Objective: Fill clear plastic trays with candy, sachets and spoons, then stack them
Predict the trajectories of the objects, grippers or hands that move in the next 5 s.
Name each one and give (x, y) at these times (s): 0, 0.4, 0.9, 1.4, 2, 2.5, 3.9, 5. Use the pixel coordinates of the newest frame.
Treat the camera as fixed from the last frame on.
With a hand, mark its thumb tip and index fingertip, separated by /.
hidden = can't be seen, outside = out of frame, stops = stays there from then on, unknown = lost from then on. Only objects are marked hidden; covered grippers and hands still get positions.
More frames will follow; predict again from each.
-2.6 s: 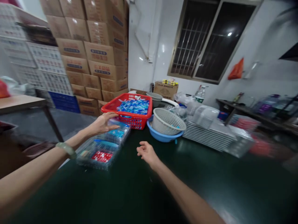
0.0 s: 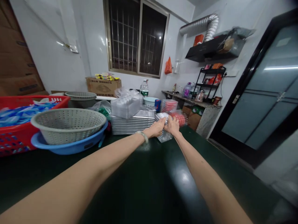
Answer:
stack of clear plastic trays: (163, 118) (165, 120) (181, 158) (83, 196) outside hidden hidden hidden
left hand: (166, 129)/(168, 121) (166, 126)/(166, 122) (169, 130)/(170, 121) (44, 211)/(91, 191) unknown
right hand: (164, 123)/(169, 117) (163, 126)/(169, 119) (182, 154)/(192, 149) outside unknown

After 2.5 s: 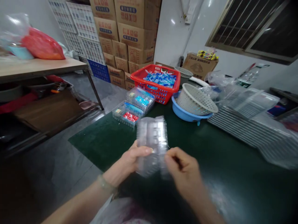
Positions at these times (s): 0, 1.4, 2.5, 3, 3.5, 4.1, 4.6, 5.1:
stack of clear plastic trays: (150, 147) (152, 154) (128, 144) (146, 151) (126, 143) (116, 140) (130, 150) (153, 153)
clear plastic tray: (162, 144) (165, 117) stops
clear plastic tray: hidden hidden hidden hidden (174, 165) (170, 165) (157, 154) (168, 160)
left hand: (150, 151)/(152, 143) (156, 162)/(159, 159) (127, 142)/(129, 136) (146, 162)/(148, 152) (127, 144)/(130, 132) (112, 143)/(119, 129) (127, 150)/(133, 132) (159, 167)/(159, 152)
right hand: (170, 157)/(171, 166) (150, 181)/(155, 185) (167, 144)/(164, 144) (144, 181)/(145, 191) (189, 187)/(187, 201) (183, 171)/(184, 154) (157, 152)/(160, 140) (155, 179)/(156, 195)

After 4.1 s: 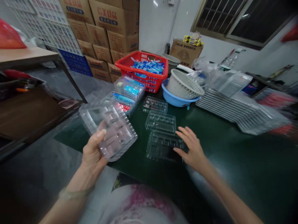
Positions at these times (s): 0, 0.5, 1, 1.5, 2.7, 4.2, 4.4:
stack of clear plastic trays: (109, 131) (125, 137) (149, 136) (133, 130) (136, 127) (148, 129) (153, 131)
clear plastic tray: (165, 146) (152, 138) (162, 140) stops
clear plastic tray: hidden hidden hidden (189, 126) (182, 113) stops
clear plastic tray: hidden hidden hidden hidden (195, 143) (180, 129) (180, 129)
clear plastic tray: hidden hidden hidden hidden hidden (198, 169) (189, 163)
left hand: (105, 132)/(110, 119) (122, 135)/(126, 120) (155, 146)/(153, 134) (133, 126)/(133, 117) (134, 124)/(139, 114) (151, 127)/(151, 116) (155, 130)/(156, 118)
right hand: (177, 149)/(176, 135) (152, 137)/(154, 126) (152, 157)/(155, 170) (192, 133)/(193, 136) (215, 157)/(214, 167) (219, 188)/(216, 196) (200, 182)/(198, 186)

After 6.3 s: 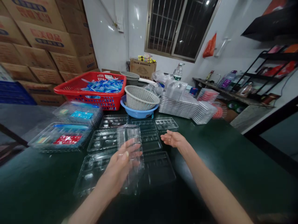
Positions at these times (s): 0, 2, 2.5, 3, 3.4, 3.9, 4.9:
stack of clear plastic trays: hidden (207, 104) (221, 111) (219, 137) (175, 133) (157, 145) (150, 161)
left hand: (130, 149)/(135, 140) (207, 111)/(211, 102) unknown
right hand: (166, 129)/(165, 132) (200, 105)/(207, 101) (212, 114)/(219, 110) (229, 122)/(225, 118) (204, 134)/(198, 132) (162, 157)/(165, 154) (160, 173)/(161, 180)

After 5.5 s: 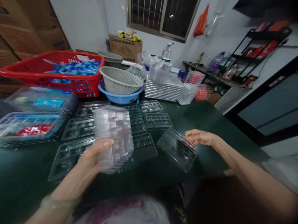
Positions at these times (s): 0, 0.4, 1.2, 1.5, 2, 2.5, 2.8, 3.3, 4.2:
stack of clear plastic trays: (127, 140) (129, 138) (133, 144) (152, 170) (148, 132) (126, 140) (129, 143) (113, 130) (145, 145)
clear plastic tray: (178, 149) (174, 143) (162, 130) stops
clear plastic tray: hidden hidden hidden hidden hidden hidden hidden (190, 156) (169, 153)
right hand: (189, 137)/(189, 139) (169, 159)/(170, 154) (148, 145)/(146, 136) (165, 130)/(153, 144) (162, 131)/(165, 133) (132, 154)/(133, 161) (135, 156)/(135, 166) (202, 173)/(199, 182) (167, 171)/(165, 171)

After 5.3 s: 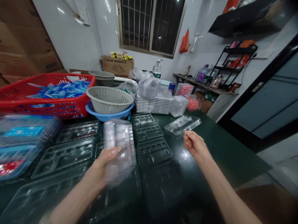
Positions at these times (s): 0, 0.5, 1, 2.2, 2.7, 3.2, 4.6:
stack of clear plastic trays: (119, 151) (118, 153) (119, 153) (118, 154) (122, 153) (134, 147) (133, 143)
clear plastic tray: (183, 126) (170, 121) (165, 118) (162, 118) stops
left hand: (121, 149)/(128, 142) (117, 151)/(126, 141) (119, 151)/(125, 140) (117, 151)/(123, 142) (122, 151)/(128, 145) (136, 141)/(144, 152) (137, 139)/(140, 137)
right hand: (186, 133)/(186, 136) (167, 120)/(166, 121) (166, 120)/(165, 122) (166, 119)/(165, 114) (170, 125)/(166, 124) (135, 153)/(139, 155) unknown

